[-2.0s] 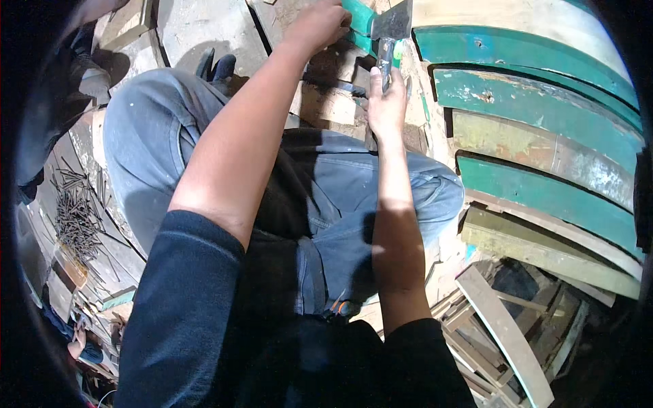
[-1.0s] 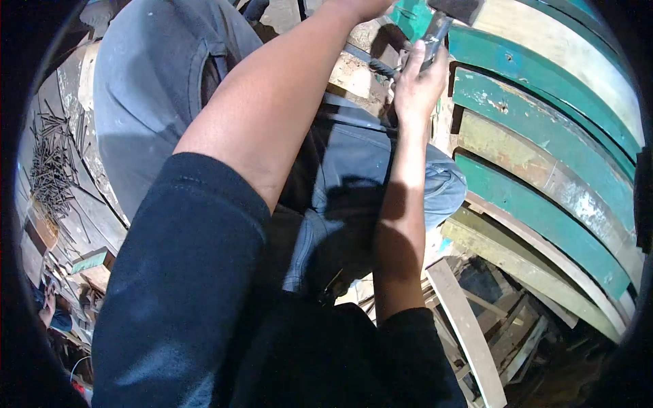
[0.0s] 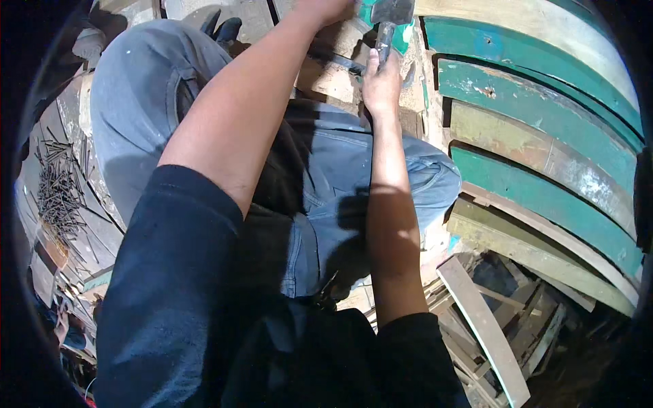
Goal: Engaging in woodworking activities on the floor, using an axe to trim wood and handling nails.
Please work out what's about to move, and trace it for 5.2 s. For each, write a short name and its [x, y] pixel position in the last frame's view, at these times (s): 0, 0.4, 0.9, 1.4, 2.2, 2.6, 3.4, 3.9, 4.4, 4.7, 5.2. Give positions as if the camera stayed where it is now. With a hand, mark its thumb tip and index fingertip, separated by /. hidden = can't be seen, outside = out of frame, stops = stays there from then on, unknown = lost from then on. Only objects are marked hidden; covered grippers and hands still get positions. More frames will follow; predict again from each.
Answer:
short-handled axe with steel head: [386, 37] [398, 34] [390, 32] [387, 30] [400, 28] [401, 34] [468, 179] [363, 352] [438, 321] [426, 278] [376, 266]
left hand: [350, 0]/outside outside [354, 1]/outside [352, 1]/outside [356, 2]/outside [351, 6]/[349, 2] [490, 56]/[491, 83] [349, 385]/[412, 305] outside/[483, 300] [393, 262]/[428, 171] [469, 202]/[472, 174]
right hand: [372, 51]/[380, 50] [385, 48]/[387, 53] [378, 47]/[385, 51] [375, 45]/[382, 45] [382, 42]/[392, 41] [385, 47]/[391, 49] [418, 222]/[414, 193] [288, 314]/[289, 288] [392, 314]/[382, 311] [395, 261]/[385, 273] [344, 262]/[339, 267]

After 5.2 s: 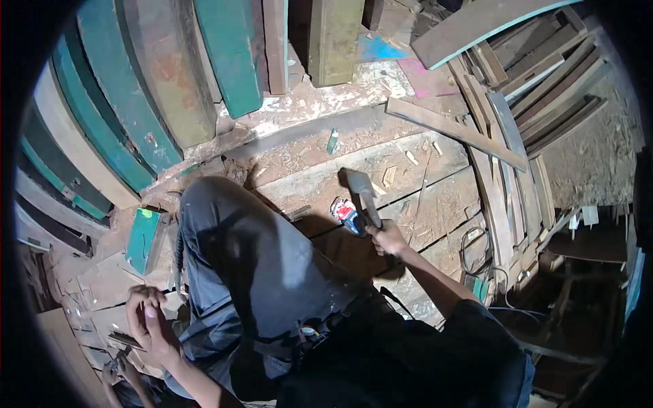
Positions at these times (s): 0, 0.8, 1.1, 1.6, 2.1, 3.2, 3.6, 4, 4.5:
short-handled axe with steel head: [367, 204] [356, 220] stops
small pale wood piece: [389, 175] [396, 175] [396, 154] [249, 176] [131, 205] hidden hidden hidden hidden
right hand: [370, 227]/[374, 235] [397, 180]/[402, 164] [389, 151]/[395, 146] [88, 179]/[84, 169] [137, 201]/[131, 196] [146, 191]/[138, 182] [148, 195]/[144, 188] [153, 197]/[148, 191] [149, 192]/[146, 186]

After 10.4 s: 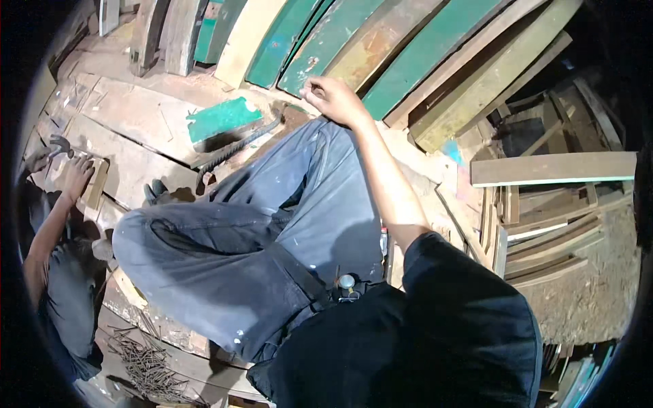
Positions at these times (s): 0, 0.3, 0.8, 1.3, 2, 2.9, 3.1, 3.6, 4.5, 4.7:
small pale wood piece: [310, 90] [308, 93] [242, 145] [250, 148] [256, 142] [255, 141] [255, 140] [255, 141] [264, 137] [258, 140]
small brown nail tray: [189, 403] outside outside outside outside outside outside outside stops
left hand: [187, 404]/[178, 406] outside outside outside [197, 398]/[196, 404] outside outside [195, 388]/[182, 384] [171, 372]/[156, 375] [153, 402]/[143, 403]
right hand: [306, 97]/[306, 91] [305, 97]/[307, 91] [243, 152]/[242, 148] [250, 158]/[248, 153] [255, 153]/[256, 145] unknown

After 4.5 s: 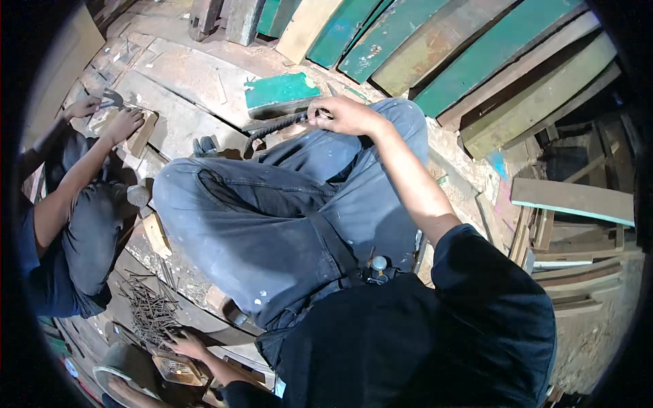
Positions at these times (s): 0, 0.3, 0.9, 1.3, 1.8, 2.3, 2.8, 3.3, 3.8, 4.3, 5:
grey bucket of metal hardware: [127, 373] [127, 373] [120, 377] [125, 377] [134, 383] [136, 390] [145, 394] [151, 387] [155, 384] stops
left hand: [177, 331]/[162, 331] [151, 357]/[140, 356] [128, 370]/[124, 374] [146, 371]/[137, 369] [175, 378]/[163, 372] [192, 383]/[180, 377] [195, 386]/[192, 382] [177, 361]/[161, 357] [179, 353]/[162, 344] [176, 350]/[163, 357] [178, 349]/[165, 348]

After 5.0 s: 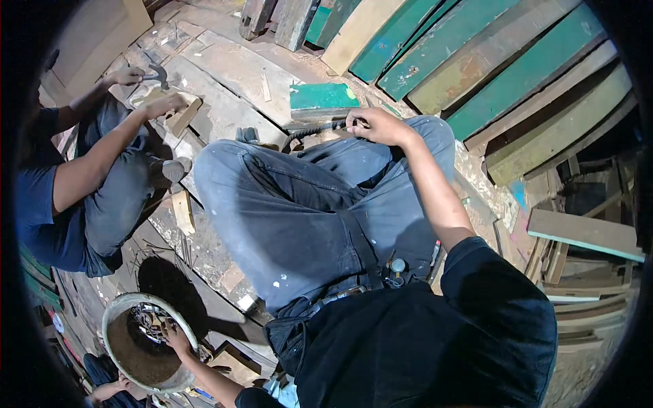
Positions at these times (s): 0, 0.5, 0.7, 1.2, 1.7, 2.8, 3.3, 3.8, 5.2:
left hand: [178, 323]/[165, 320] [181, 327]/[169, 328] [175, 325]/[163, 328] [172, 328]/[167, 326] [149, 337]/[143, 330] [158, 332]/[150, 323] [141, 363]/[136, 356] [175, 337]/[174, 336] [174, 323]/[172, 320]

